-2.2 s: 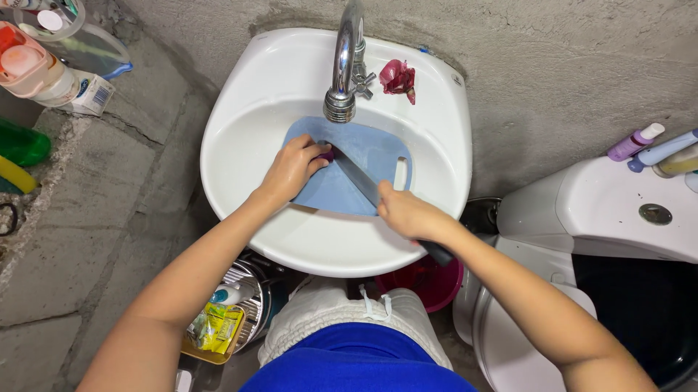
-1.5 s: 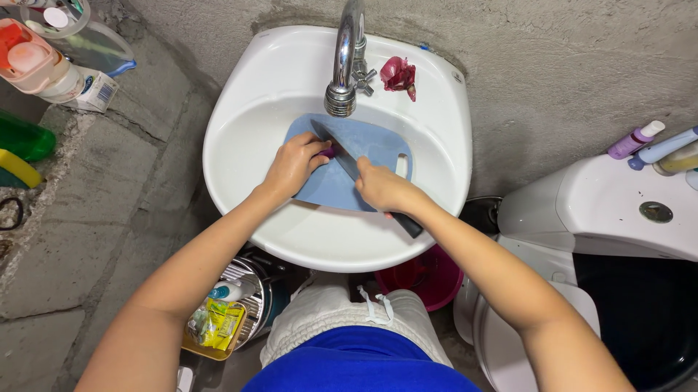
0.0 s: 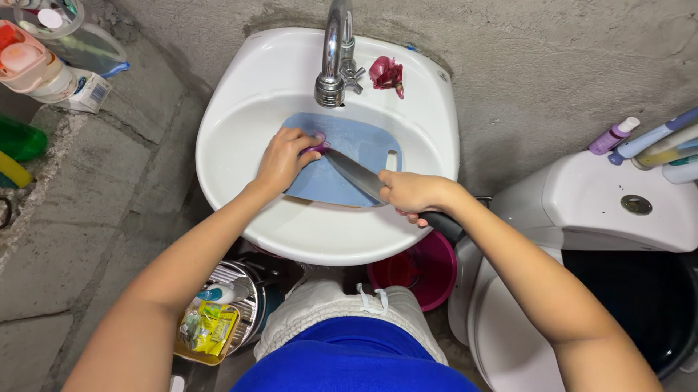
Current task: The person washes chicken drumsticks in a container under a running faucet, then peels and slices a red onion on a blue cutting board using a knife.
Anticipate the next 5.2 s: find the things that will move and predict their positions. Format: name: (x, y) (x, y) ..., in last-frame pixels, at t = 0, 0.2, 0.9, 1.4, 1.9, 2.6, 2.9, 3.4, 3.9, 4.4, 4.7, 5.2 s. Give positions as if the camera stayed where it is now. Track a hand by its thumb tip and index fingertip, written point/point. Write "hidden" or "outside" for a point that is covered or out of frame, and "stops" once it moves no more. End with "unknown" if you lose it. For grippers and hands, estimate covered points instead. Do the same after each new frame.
kitchen knife with black handle: (376, 187) (371, 178) (356, 177) (375, 183) (340, 164) (364, 182) (345, 173) (370, 186) (352, 176) (364, 189) (362, 181) (362, 180)
right hand: (387, 193)/(383, 192) (378, 184)/(379, 188) (360, 182)/(367, 181) (383, 191)/(383, 192) (341, 173)/(349, 170) (370, 187)/(376, 190) (348, 178)/(354, 178) (378, 192)/(382, 192) (357, 183)/(366, 184) (367, 194)/(370, 191) (368, 185)/(373, 190) (369, 182)/(375, 186)

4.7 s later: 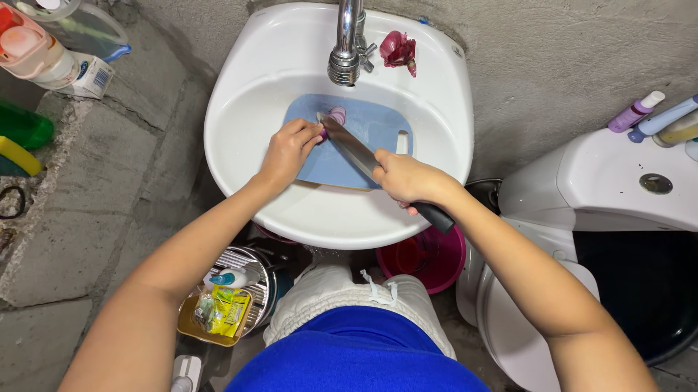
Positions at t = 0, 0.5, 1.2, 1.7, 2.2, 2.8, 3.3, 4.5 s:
kitchen knife with black handle: (372, 167) (372, 165) (373, 168) (367, 163) (354, 168) (370, 176) (351, 158) (368, 165)
right hand: (379, 171)/(383, 175) (380, 168)/(386, 171) (379, 172)/(384, 175) (374, 169)/(383, 171) (357, 174)/(367, 174) (374, 179)/(381, 183) (353, 164)/(361, 164) (373, 168)/(379, 172)

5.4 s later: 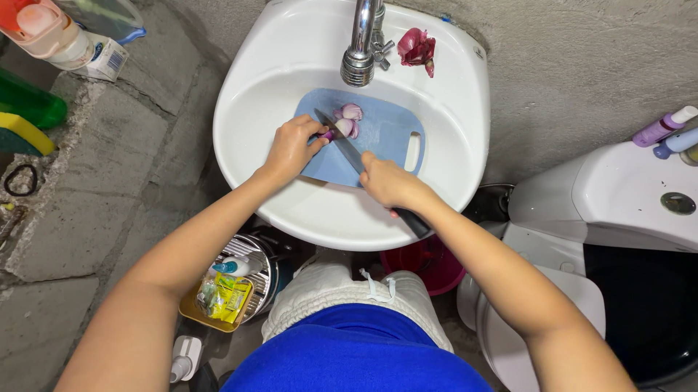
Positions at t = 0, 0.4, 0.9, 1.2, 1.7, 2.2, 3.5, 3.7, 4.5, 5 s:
kitchen knife with black handle: (362, 168) (364, 164) (356, 164) (357, 161) (365, 168) (350, 158) (350, 156) (353, 158) (354, 162) (346, 154)
right hand: (365, 171)/(373, 175) (367, 167)/(374, 172) (357, 171)/(366, 172) (357, 163)/(366, 167) (368, 171)/(376, 178) (351, 167)/(359, 166) (349, 159)/(357, 162) (352, 162)/(362, 167) (355, 169)/(365, 174) (347, 161)/(355, 162)

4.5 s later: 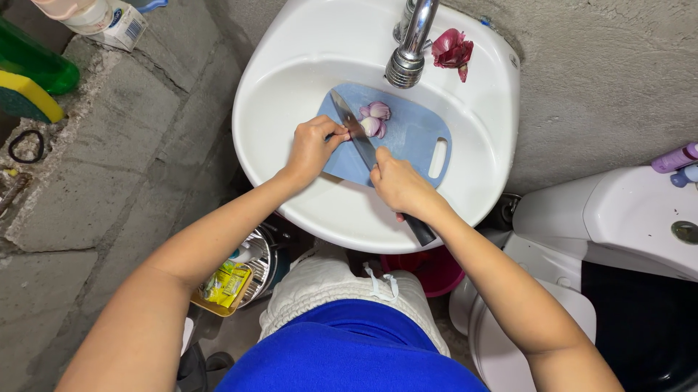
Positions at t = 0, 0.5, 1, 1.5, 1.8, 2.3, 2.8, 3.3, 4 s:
kitchen knife with black handle: (372, 160) (364, 151) (359, 148) (433, 181) (440, 170) (444, 167) (475, 173) (453, 193) (451, 200)
blue cutting board: (383, 137) (383, 137) (383, 137) (383, 137) (379, 151) (371, 144) (308, 115) (305, 100) (312, 94)
peeled red onion: (349, 132) (348, 130) (354, 128) (361, 131) (364, 134) (356, 125) (293, 96) (288, 82) (297, 77)
left hand: (347, 136)/(344, 133) (346, 136)/(342, 131) (346, 135)/(342, 131) (357, 139)/(350, 114) (376, 151)/(362, 99) (314, 129)/(311, 124) (236, 105)/(239, 100) (231, 98)/(235, 91) (239, 91)/(243, 84)
right hand: (376, 168)/(384, 174) (367, 159)/(375, 161) (360, 159)/(368, 158) (433, 191)/(446, 195) (448, 173)/(452, 178) (454, 171)/(457, 176) (474, 190)/(486, 179) (442, 209)/(466, 182) (441, 154)/(450, 151)

